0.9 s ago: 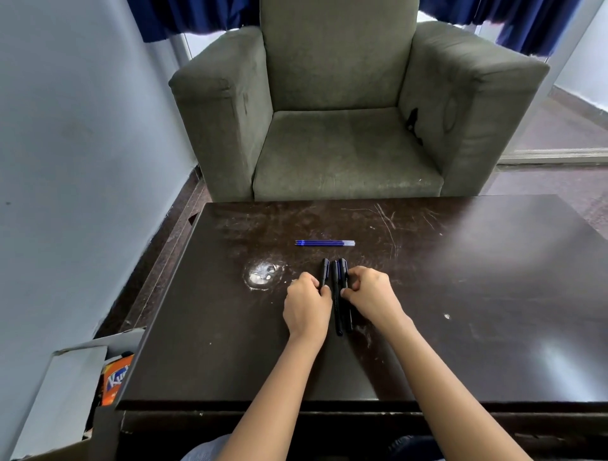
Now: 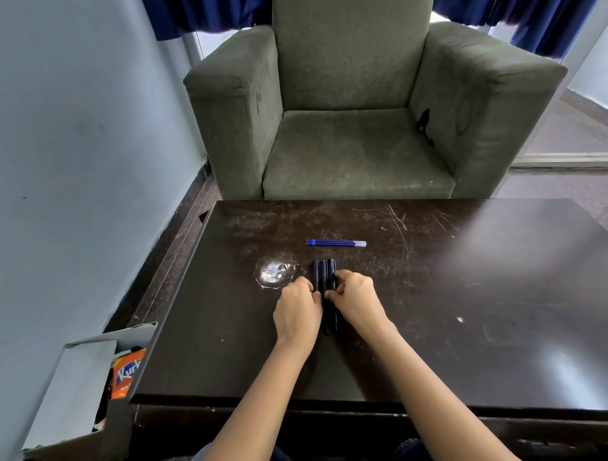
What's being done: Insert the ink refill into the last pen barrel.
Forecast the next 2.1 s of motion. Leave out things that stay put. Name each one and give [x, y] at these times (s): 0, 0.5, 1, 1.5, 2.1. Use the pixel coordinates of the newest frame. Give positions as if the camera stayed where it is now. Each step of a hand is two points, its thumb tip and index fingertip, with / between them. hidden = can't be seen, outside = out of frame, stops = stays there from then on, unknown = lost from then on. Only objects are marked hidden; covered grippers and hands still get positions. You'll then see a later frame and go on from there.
bundle of blue ink refills: [336, 243] [336, 243] [334, 242] [348, 248] [398, 277]
left hand: [315, 287]/[310, 283] [307, 285]/[304, 286] [306, 276]/[301, 276] [310, 278]/[305, 278] [315, 284]/[307, 283]
right hand: [328, 289]/[336, 267] [321, 287]/[331, 265] [344, 241]/[338, 229] [362, 248]/[352, 249] [407, 282]/[401, 290]

